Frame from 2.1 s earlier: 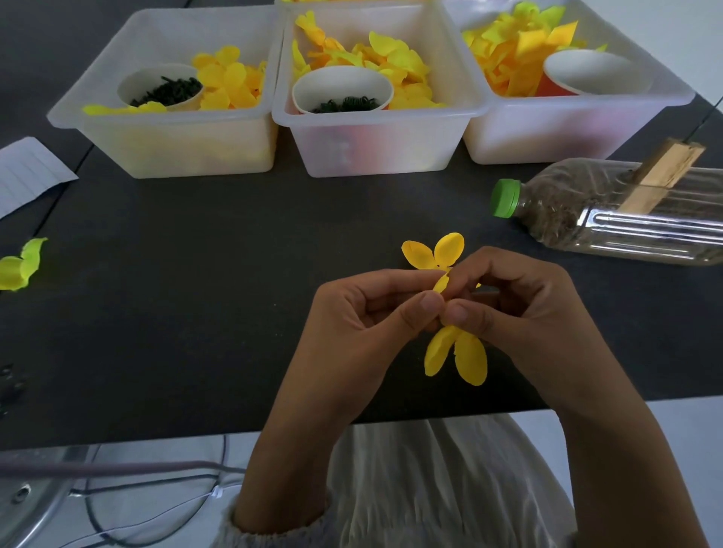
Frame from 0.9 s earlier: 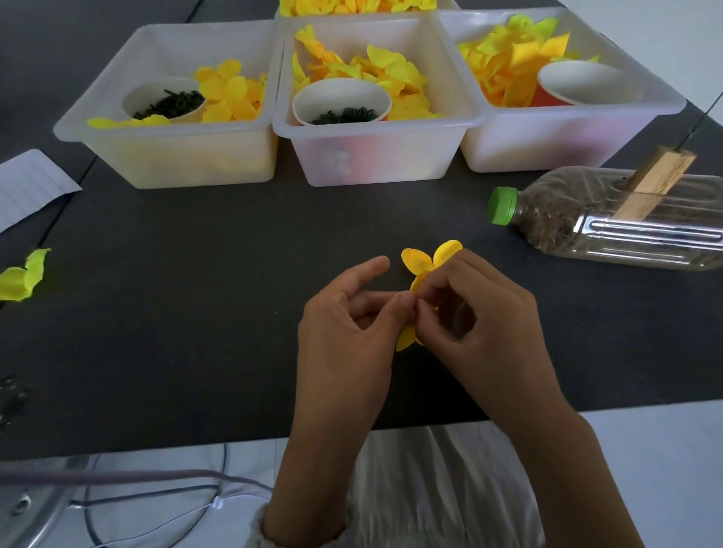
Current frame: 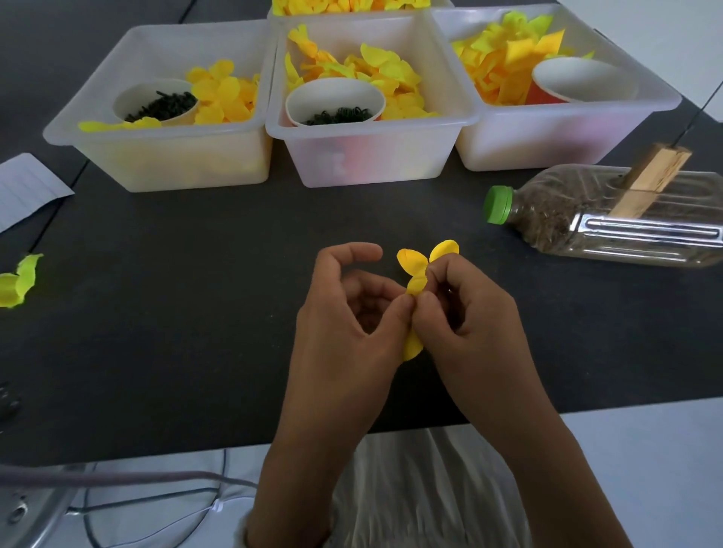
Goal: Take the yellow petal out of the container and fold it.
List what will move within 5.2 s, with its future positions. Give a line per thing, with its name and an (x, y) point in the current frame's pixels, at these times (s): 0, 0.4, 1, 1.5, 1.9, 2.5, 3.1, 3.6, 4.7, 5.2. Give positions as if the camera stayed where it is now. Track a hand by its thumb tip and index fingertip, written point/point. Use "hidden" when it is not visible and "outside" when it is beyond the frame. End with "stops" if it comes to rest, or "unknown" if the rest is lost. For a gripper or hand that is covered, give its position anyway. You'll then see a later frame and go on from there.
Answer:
yellow fabric petal stack: (413, 333) (436, 274) (548, 271) (354, 279) (205, 70) (221, 91) stops
thin yellow four-lobed petal: hidden (371, 275) (299, 282) hidden hidden hidden hidden hidden hidden hidden
golden yellow four-lobed petal: (427, 260) (427, 260) (427, 260) (427, 260) (427, 260) (427, 260) (427, 260) (438, 261) (498, 282) (501, 293)
left hand: (417, 300)/(390, 248) (356, 279)/(344, 248) (268, 281)/(255, 250) (346, 255)/(353, 193) (178, 60)/(175, 56) (202, 86)/(193, 21) (262, 138)/(281, 115) (441, 276)/(440, 270) (464, 262)/(455, 259) (458, 260)/(447, 263)
right hand: (413, 293)/(418, 309) (464, 280)/(449, 292) (571, 267)/(545, 268) (364, 240)/(356, 249) (410, 208)/(393, 185) (509, 264)/(490, 257) (447, 288)/(460, 263) (437, 281)/(437, 283) (470, 264)/(442, 248) (473, 271)/(447, 256)

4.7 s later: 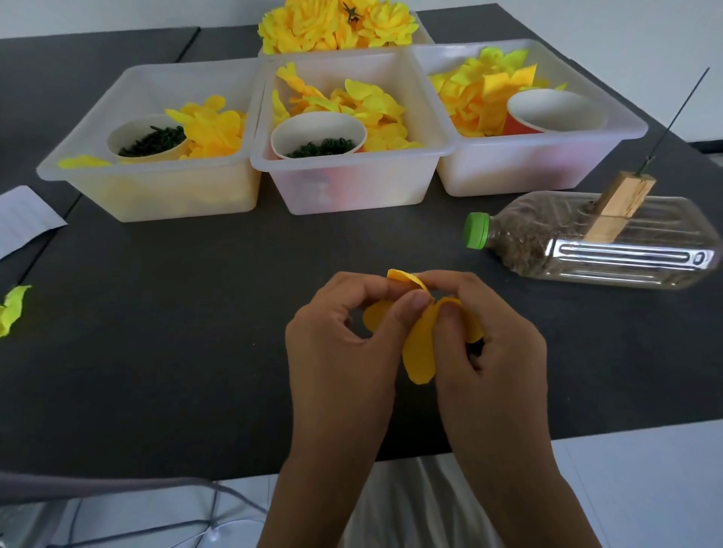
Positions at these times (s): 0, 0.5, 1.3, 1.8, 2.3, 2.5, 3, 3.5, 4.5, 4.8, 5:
golden yellow four-lobed petal: (420, 328) (420, 331) (436, 333) (445, 352) (445, 362) (440, 369) (443, 372) (434, 365) (424, 351) (430, 354) (415, 347)
left hand: (428, 292)/(423, 288) (425, 290)/(417, 291) (446, 296)/(430, 294) (449, 312)/(442, 311) (454, 329)/(451, 321) (452, 338)/(452, 327) (445, 333)/(446, 328) (447, 336)/(442, 327) (422, 335)/(420, 340) (421, 337)/(424, 343) (408, 330)/(408, 332)
right hand: (437, 293)/(411, 277) (440, 300)/(414, 286) (444, 292)/(437, 302) (475, 333)/(451, 327) (457, 337)/(445, 335) (456, 342)/(443, 340) (445, 336)/(435, 347) (439, 336)/(431, 345) (422, 334)/(408, 341) (449, 327)/(433, 356) (442, 306)/(415, 350)

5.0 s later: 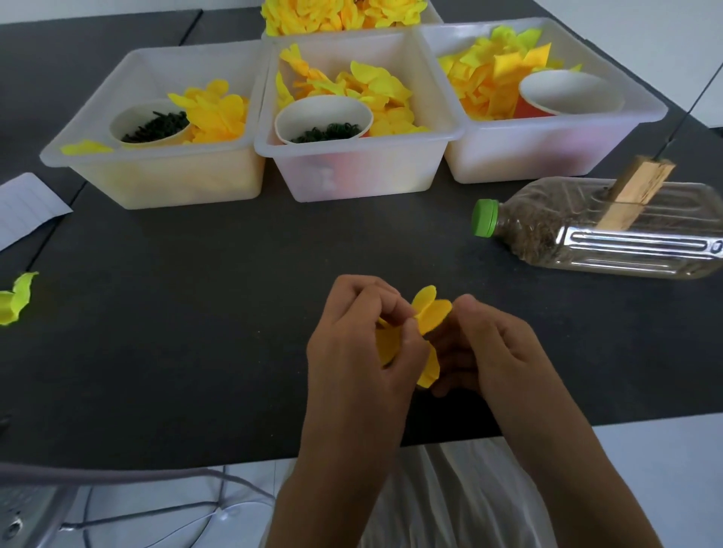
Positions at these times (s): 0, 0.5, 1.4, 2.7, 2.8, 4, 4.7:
golden yellow four-lobed petal: (420, 337) (415, 334) (402, 326) (412, 347) (407, 342) (399, 317) (430, 338)
thin yellow four-lobed petal: hidden hidden hidden hidden hidden (361, 291) (256, 238)
left hand: (413, 320)/(414, 322) (407, 325)/(414, 321) (383, 308)/(374, 337) (428, 340)/(421, 314) (425, 343)/(411, 308) (374, 291)/(386, 300) (266, 245)/(281, 238)
right hand: (449, 296)/(420, 340) (413, 320)/(381, 343) (427, 316)/(422, 346) (422, 322)/(417, 347) (423, 322)/(408, 352) (422, 303)/(413, 340) (404, 315)/(408, 349)

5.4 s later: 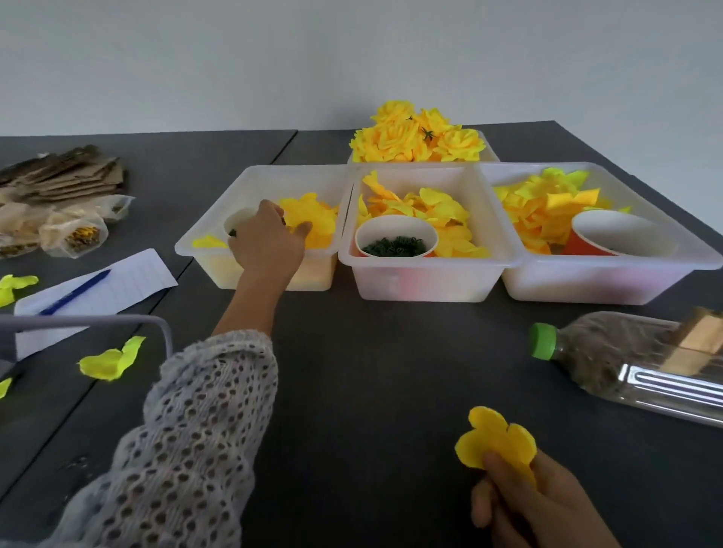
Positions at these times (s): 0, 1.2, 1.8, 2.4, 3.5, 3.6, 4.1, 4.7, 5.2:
golden yellow four-lobed petal: (495, 443) (480, 462) (495, 476) (496, 498) (496, 500) (498, 501) (499, 506) (478, 466) (484, 489)
thin yellow four-lobed petal: (307, 217) (316, 239) stops
left hand: (303, 221)/(277, 214) (509, 457)/(507, 451) (507, 447)/(501, 444) (506, 462)/(497, 450) (501, 467)/(499, 455) (502, 469)/(497, 457) (502, 472)/(495, 457) (467, 428)/(461, 430) (496, 471)/(498, 468)
right hand: (476, 460)/(449, 439) (490, 463)/(465, 463) (504, 466)/(498, 444) (502, 479)/(482, 464) (498, 483)/(483, 470) (498, 483)/(483, 473) (510, 496)/(486, 482) (500, 481)/(479, 474) (493, 473)/(492, 497)

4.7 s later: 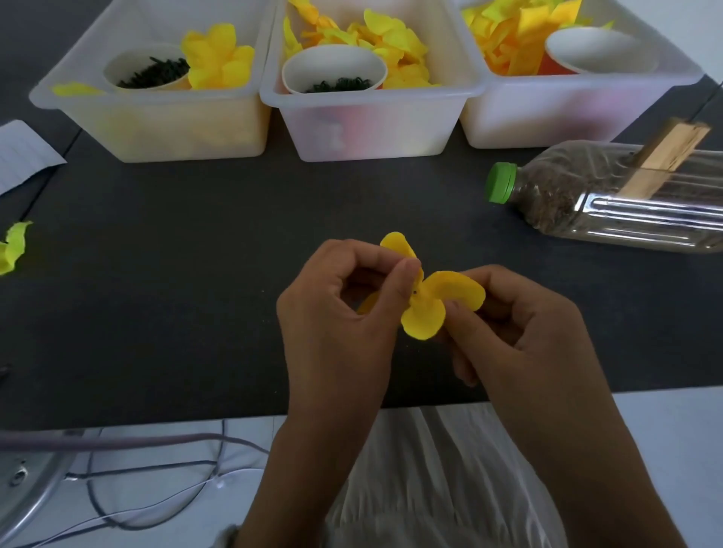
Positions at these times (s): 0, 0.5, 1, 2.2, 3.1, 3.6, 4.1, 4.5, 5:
golden yellow four-lobed petal: (424, 293) (431, 317) (418, 313) (412, 319) (416, 324) (417, 326) (420, 326) (422, 326) (414, 326)
left hand: (413, 259)/(407, 263) (443, 296)/(445, 292) (416, 285)/(414, 264) (428, 290)/(419, 282) (414, 290)/(415, 281) (416, 292)/(416, 285) (419, 293)/(416, 285) (422, 290)/(418, 284) (409, 289)/(413, 285)
right hand: (446, 299)/(425, 300) (441, 304)/(439, 324) (422, 297)/(419, 314) (426, 307)/(415, 262) (419, 310)/(402, 265) (428, 310)/(406, 260) (432, 311)/(409, 262) (432, 311)/(409, 262) (420, 317)/(399, 265)

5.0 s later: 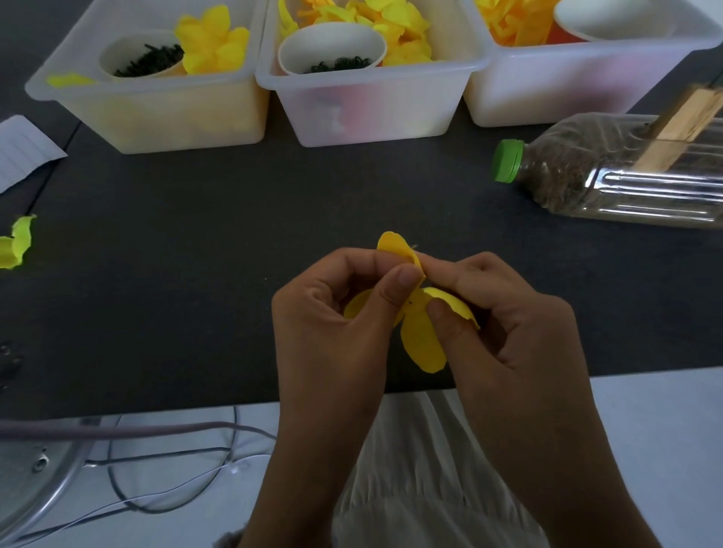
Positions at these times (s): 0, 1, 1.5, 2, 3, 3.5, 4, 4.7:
golden yellow four-lobed petal: (417, 308) (421, 307) (384, 280) (401, 301) (426, 305) (438, 319) (430, 306) (447, 299)
left hand: (412, 271)/(415, 267) (417, 269)/(420, 266) (411, 266)/(407, 267) (432, 279)/(418, 288) (448, 282)/(433, 284) (442, 286)/(439, 295) (449, 291)/(438, 295) (433, 304)/(431, 300)
right hand: (423, 299)/(400, 246) (424, 298)/(398, 249) (394, 313)/(393, 247) (419, 292)/(399, 273) (446, 297)/(431, 284) (464, 282)/(463, 303) (416, 303)/(427, 292) (463, 290)/(438, 319)

